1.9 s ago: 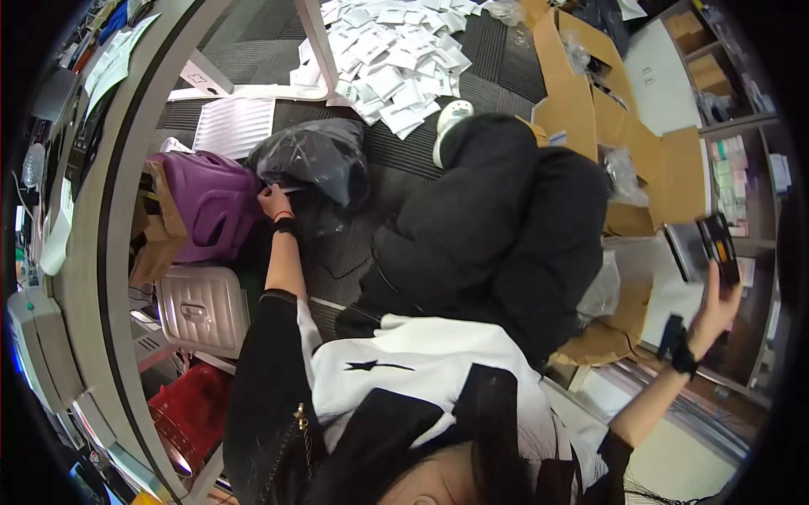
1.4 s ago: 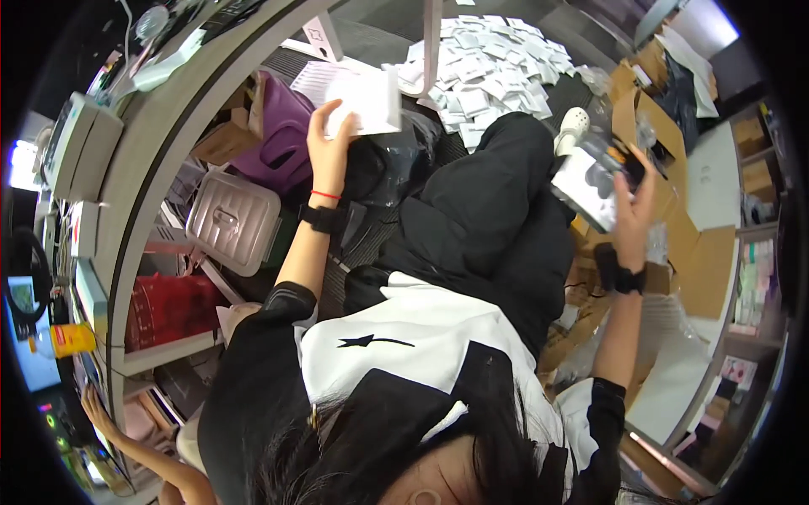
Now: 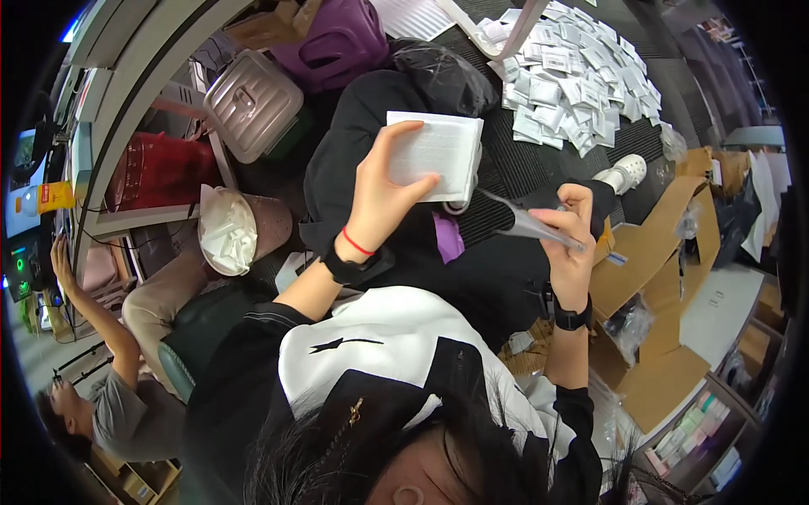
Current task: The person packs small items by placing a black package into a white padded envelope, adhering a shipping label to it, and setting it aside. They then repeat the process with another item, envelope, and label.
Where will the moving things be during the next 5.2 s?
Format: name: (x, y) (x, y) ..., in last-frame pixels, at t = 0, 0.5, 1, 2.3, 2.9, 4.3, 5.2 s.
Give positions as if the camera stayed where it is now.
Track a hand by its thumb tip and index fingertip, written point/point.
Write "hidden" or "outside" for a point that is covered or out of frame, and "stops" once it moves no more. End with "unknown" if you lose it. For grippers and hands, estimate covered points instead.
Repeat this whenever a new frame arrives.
white padded envelope: (434, 157) (455, 156) (452, 159) (446, 152) (432, 142) (403, 155) (430, 193)
left hand: (439, 178)/(422, 127) (446, 182)/(451, 118) (434, 176)/(461, 109) (410, 142)/(402, 77) (410, 152)/(423, 92) (386, 162)/(397, 126) (409, 200)/(425, 157)
right hand: (535, 231)/(534, 214) (545, 199)/(543, 192) (549, 202)/(550, 186) (490, 131)/(500, 113) (563, 269)/(566, 243) (509, 412)/(495, 421) (505, 344)/(511, 343)

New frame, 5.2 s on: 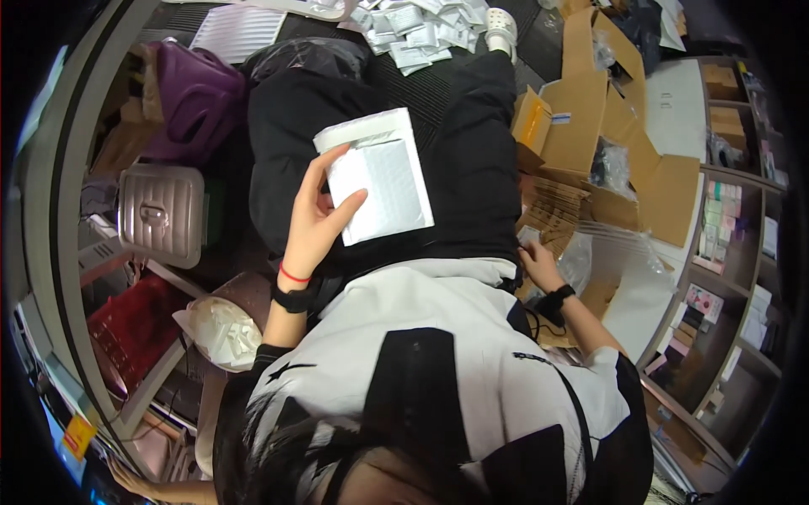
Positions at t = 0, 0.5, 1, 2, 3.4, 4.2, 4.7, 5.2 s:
white padded envelope: (377, 177) (274, 195) (415, 221) (373, 105) (405, 135) (394, 96) (371, 92) (428, 80)
thin adhesive liner strip: hidden hidden hidden (374, 75) (456, 79) (313, 159) (215, 344) (194, 333)
left hand: (363, 196)/(350, 148) (263, 230)/(213, 182) (394, 241)/(353, 170) (362, 124)/(365, 85) (374, 116)/(380, 101) (284, 178)/(281, 159) (218, 345)/(210, 343) (209, 348)/(207, 349)
right hand: (520, 253)/(524, 249) (548, 295)/(551, 295) (480, 198)/(477, 173) (391, 61)/(378, 61) (431, 104)/(418, 95) (418, 72)/(403, 52) (408, 63)/(393, 50) (465, 62)/(450, 50)

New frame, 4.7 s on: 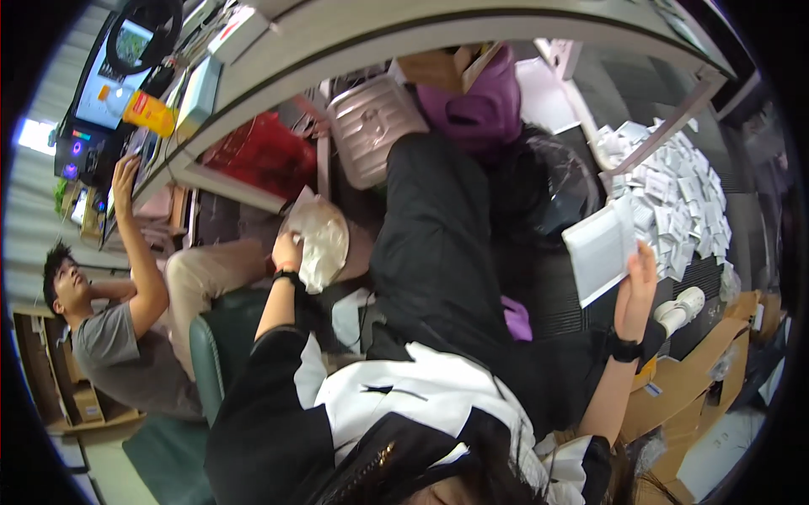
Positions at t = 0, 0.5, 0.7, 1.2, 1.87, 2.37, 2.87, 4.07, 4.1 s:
white padded envelope: (600, 250) (632, 280) (628, 278) (624, 287) (629, 293) (547, 338) (540, 334) (547, 319) (549, 317)
white shipping label: hidden outside outside outside (609, 219) (585, 270) (576, 268) (589, 256) (592, 257)
thin adhesive liner strip: (298, 237) (303, 214) (306, 202) hidden hidden hidden hidden hidden hidden
left hand: (299, 240)/(296, 232) (291, 232)/(288, 231) (308, 209)/(305, 195) (615, 12)/outside (597, 171)/(595, 183) (555, 213)/(566, 234) (550, 211)/(563, 232) (554, 206)/(576, 210) (555, 229)/(582, 233)
right hand: (635, 258)/(635, 240) (660, 292)/(659, 276) (659, 290)/(658, 275) (659, 301)/(658, 284) (658, 313)/(652, 300) (594, 325)/(592, 316) (588, 319)/(581, 315) (591, 305)/(585, 303) (592, 303)/(585, 301)

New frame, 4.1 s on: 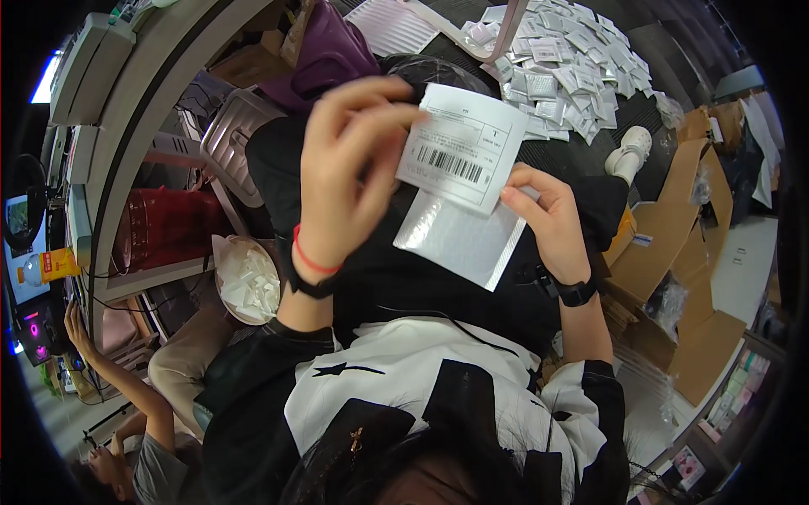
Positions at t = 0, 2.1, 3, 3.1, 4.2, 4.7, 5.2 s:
white padded envelope: (460, 234) (504, 200) (451, 243) (450, 243) (490, 180) (439, 234) (453, 166)
white shipping label: (461, 148) (473, 170) (471, 216) (469, 210) (500, 155) (473, 183) (505, 198)
label backing paper: hidden (434, 251) (452, 145) (445, 144) (223, 252) stops
left hand: (396, 143)/(426, 130) (360, 244)/(425, 169) (440, 173)/(440, 151) (438, 172)/(435, 149) (227, 275)/(223, 269) (401, 203)/(421, 169) (459, 203)/(470, 187)
right hand: (500, 195)/(493, 196) (513, 175)/(512, 173) (528, 199)/(489, 203) (525, 203)/(488, 206) (527, 151)/(520, 150) (502, 186)/(484, 175) (514, 234)/(513, 242)

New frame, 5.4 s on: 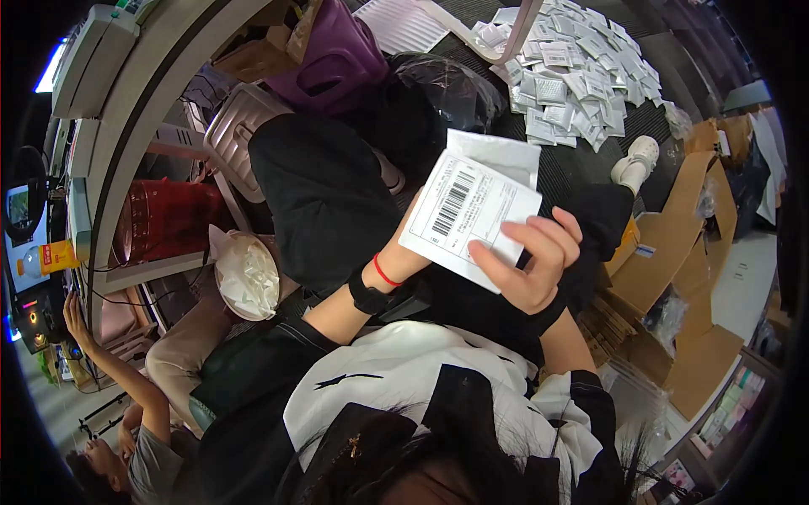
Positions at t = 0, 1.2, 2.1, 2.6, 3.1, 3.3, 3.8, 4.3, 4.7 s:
white padded envelope: (493, 164) (449, 151) (463, 166) (473, 160) (476, 193) (476, 194) (477, 195) (474, 196) (465, 192)
white shipping label: (470, 218) (643, 179) (599, 188) (479, 236) (475, 202) (476, 202) (477, 201) (474, 200) (466, 195)
left hand: (472, 221)/(477, 187) (439, 175)/(404, 105) (454, 186)/(434, 116) (453, 176)/(444, 131) (408, 156)/(450, 134) (417, 160)/(450, 135) (439, 168)/(450, 134) (435, 171)/(448, 137) (458, 187)/(462, 163)
right hand: (479, 244)/(473, 251) (661, 218)/(666, 213) (625, 228)/(630, 217) (524, 216)/(528, 174) (520, 201)/(542, 170) (518, 200)/(540, 170) (516, 198)/(538, 170) (513, 197)/(529, 172) (518, 187)/(534, 167)

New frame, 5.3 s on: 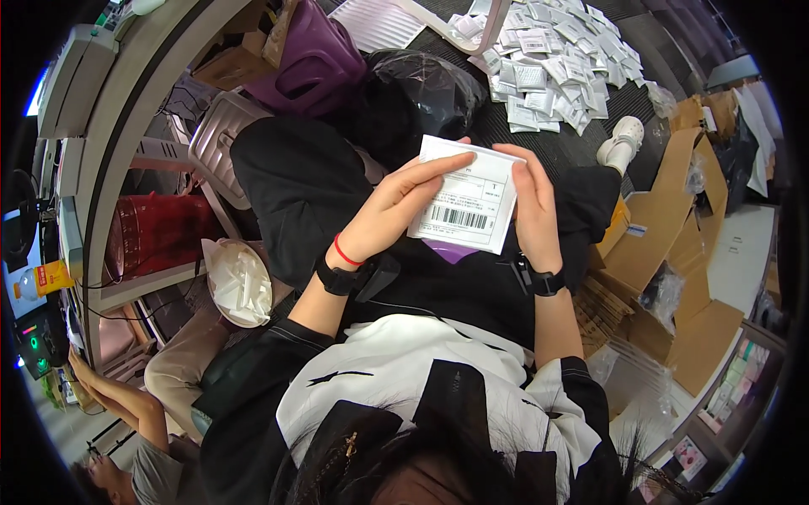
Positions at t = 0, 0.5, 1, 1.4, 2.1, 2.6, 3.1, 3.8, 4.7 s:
white padded envelope: (465, 193) (474, 188) (611, 29) hidden hidden hidden hidden hidden hidden
white shipping label: (465, 197) (475, 189) (611, 29) hidden hidden hidden hidden hidden hidden
black plastic bag: (421, 93) (421, 93) (421, 93) (421, 93) (421, 93) (421, 93) (406, 86) (423, 100) (464, 182)
long strip of shipping labels: hidden hidden outside outside (122, 51) (131, 43) (137, 34) (116, 61) (134, 43)
left hand: (447, 194)/(467, 156) (456, 217)/(459, 145) (387, 197)/(404, 152) outside outside/(172, 17) outside outside outside (464, 186)/(457, 180)
right hand: (507, 164)/(495, 161) (508, 199)/(489, 180) (540, 125)/(516, 131) (511, 151)/(498, 148) (516, 168)/(504, 166) (494, 162)/(484, 163) (400, 148)/(388, 136) (477, 142)/(477, 137) (487, 210)/(475, 206)

